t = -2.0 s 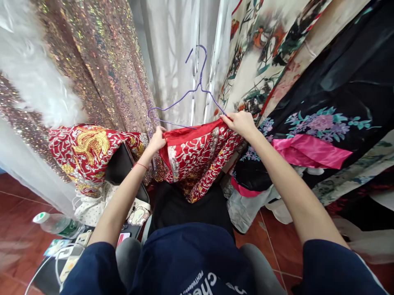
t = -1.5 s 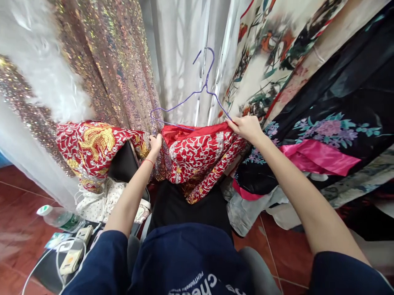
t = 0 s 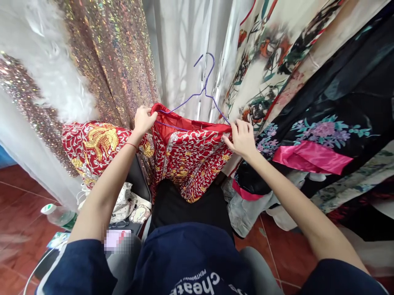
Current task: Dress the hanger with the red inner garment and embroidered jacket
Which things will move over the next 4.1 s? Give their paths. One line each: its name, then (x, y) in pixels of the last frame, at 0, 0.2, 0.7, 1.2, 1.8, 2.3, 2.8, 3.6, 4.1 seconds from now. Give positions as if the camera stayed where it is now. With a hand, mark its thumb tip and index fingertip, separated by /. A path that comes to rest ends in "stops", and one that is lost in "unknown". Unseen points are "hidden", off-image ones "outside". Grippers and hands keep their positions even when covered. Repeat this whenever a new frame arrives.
red embroidered wrap skirt with ties: (191, 157) (190, 157) (191, 159) (195, 159) (198, 156) (191, 156) (193, 150) (190, 140) (191, 141)
left hand: (154, 114)/(152, 118) (155, 116)/(153, 121) (158, 119)/(155, 124) (160, 116)/(155, 116) (163, 120)/(166, 120) (151, 119)/(150, 124) (161, 110)/(161, 117) (162, 114)/(162, 109) (167, 117)/(167, 112)
right hand: (224, 137)/(229, 123) (216, 137)/(225, 124) (200, 166)/(202, 155) (239, 126)/(249, 123) (250, 101)/(244, 107) (234, 113)/(229, 118) (215, 137)/(217, 118) (178, 118)/(177, 115) (176, 111)/(175, 114)

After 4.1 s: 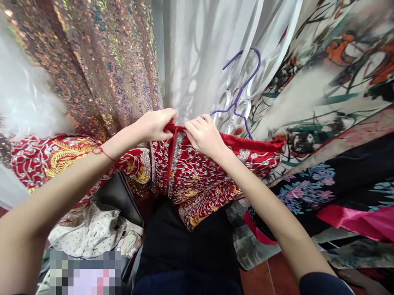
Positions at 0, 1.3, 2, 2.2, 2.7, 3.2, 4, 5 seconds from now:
red embroidered wrap skirt with ties: (203, 172) (205, 167) (206, 160) (207, 160) (211, 158) (211, 163) (209, 161) (206, 160)
left hand: (171, 134)/(172, 126) (194, 130)/(182, 135) (195, 125)/(180, 134) (195, 124)/(181, 133) (191, 126)/(182, 127) (194, 123)/(180, 127) (192, 120)/(180, 126) (190, 118)/(177, 126)
right hand: (185, 129)/(182, 130) (190, 128)/(186, 127) (170, 143)/(170, 145) (178, 140)/(176, 143) (184, 155)/(186, 153) (169, 168)/(170, 169) (168, 165)/(167, 170) (169, 152)/(169, 159)

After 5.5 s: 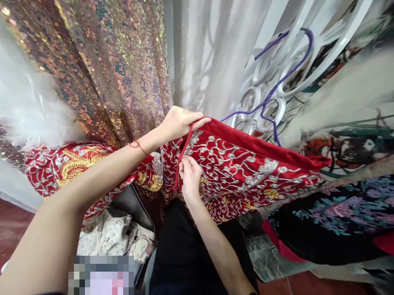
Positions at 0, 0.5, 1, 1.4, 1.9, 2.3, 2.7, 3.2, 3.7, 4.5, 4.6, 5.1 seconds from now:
red embroidered wrap skirt with ties: (228, 172) (227, 171) (230, 169) (229, 169) (228, 172) (229, 171) (229, 172) (230, 177) (229, 176) (226, 179) (229, 178) (232, 182)
left hand: (210, 120)/(193, 128) (209, 120)/(193, 128) (210, 120)/(195, 127) (210, 122)/(196, 129) (210, 122)/(195, 129) (210, 120)/(194, 128) (210, 121)/(196, 128) (188, 150)/(194, 131) (181, 166)/(181, 163) (180, 158)/(179, 160) (175, 143)/(172, 142) (178, 121)/(174, 134)
right hand: (184, 156)/(180, 159) (185, 153)/(182, 154) (185, 152)/(183, 152) (189, 153)/(186, 155) (183, 152)/(184, 154) (183, 149)/(184, 151) (186, 146)/(184, 149) (187, 152)/(186, 155) (185, 159)/(185, 162) (220, 159)/(215, 159) (268, 165)/(261, 163) (314, 156)/(314, 171)

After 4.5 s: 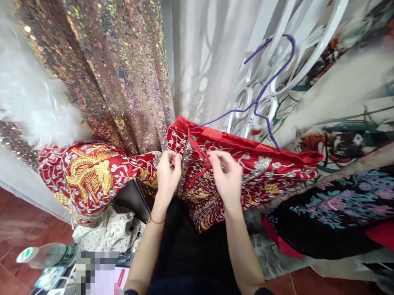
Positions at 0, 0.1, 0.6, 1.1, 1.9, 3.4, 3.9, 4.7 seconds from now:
red embroidered wrap skirt with ties: (222, 174) (224, 173) (228, 177) (224, 173) (226, 166) (231, 165) (230, 162) (228, 162)
left hand: (179, 155)/(178, 157) (174, 140)/(171, 140) (177, 120)/(173, 132) (176, 140)/(178, 143) (190, 143)/(179, 140) (192, 199)/(196, 199) (201, 199)/(200, 194) (183, 186)/(190, 190)
right hand: (215, 155)/(211, 155) (259, 160)/(254, 158) (304, 151)/(306, 166) (319, 124)/(305, 136) (304, 125)/(285, 132) (200, 191)/(198, 190) (197, 193)/(194, 188) (210, 189)/(207, 181)

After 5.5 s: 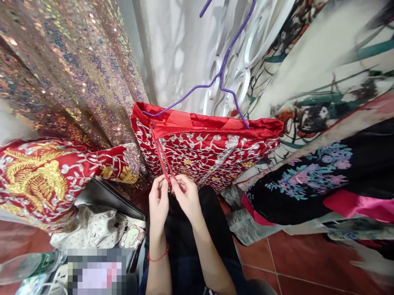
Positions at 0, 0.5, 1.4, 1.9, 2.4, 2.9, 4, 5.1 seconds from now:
red embroidered wrap skirt with ties: (200, 149) (200, 149) (202, 151) (201, 152) (201, 152) (200, 153) (203, 160) (201, 163)
left hand: (167, 180)/(168, 177) (159, 186)/(154, 179) (152, 180)/(152, 181) (153, 179)/(153, 180) (154, 179)/(156, 179) (165, 175)/(155, 167) (148, 135)/(146, 132) (129, 128)/(134, 124)
right hand: (171, 179)/(169, 183) (171, 182)/(168, 187) (202, 180)/(201, 183) (170, 175)/(170, 165) (170, 157)/(169, 159) (176, 169)/(180, 174) (176, 147)/(174, 151) (161, 161)/(162, 164)

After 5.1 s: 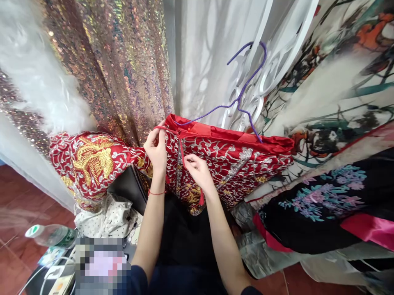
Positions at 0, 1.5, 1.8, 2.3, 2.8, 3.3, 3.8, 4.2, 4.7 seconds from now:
left hand: (165, 130)/(168, 128) (167, 143)/(167, 144) (157, 133)/(158, 134) (155, 122)/(154, 126) (161, 124)/(160, 128) (180, 137)/(183, 135) (180, 153)/(187, 160) (178, 142)/(173, 137) (171, 131)/(174, 140)
right hand: (183, 160)/(183, 163) (191, 151)/(190, 151) (194, 148)/(193, 148) (203, 147)/(202, 147) (196, 145)/(191, 137) (197, 137)/(189, 129) (178, 136)/(187, 132) (194, 136)/(192, 140) (194, 148)/(191, 152)

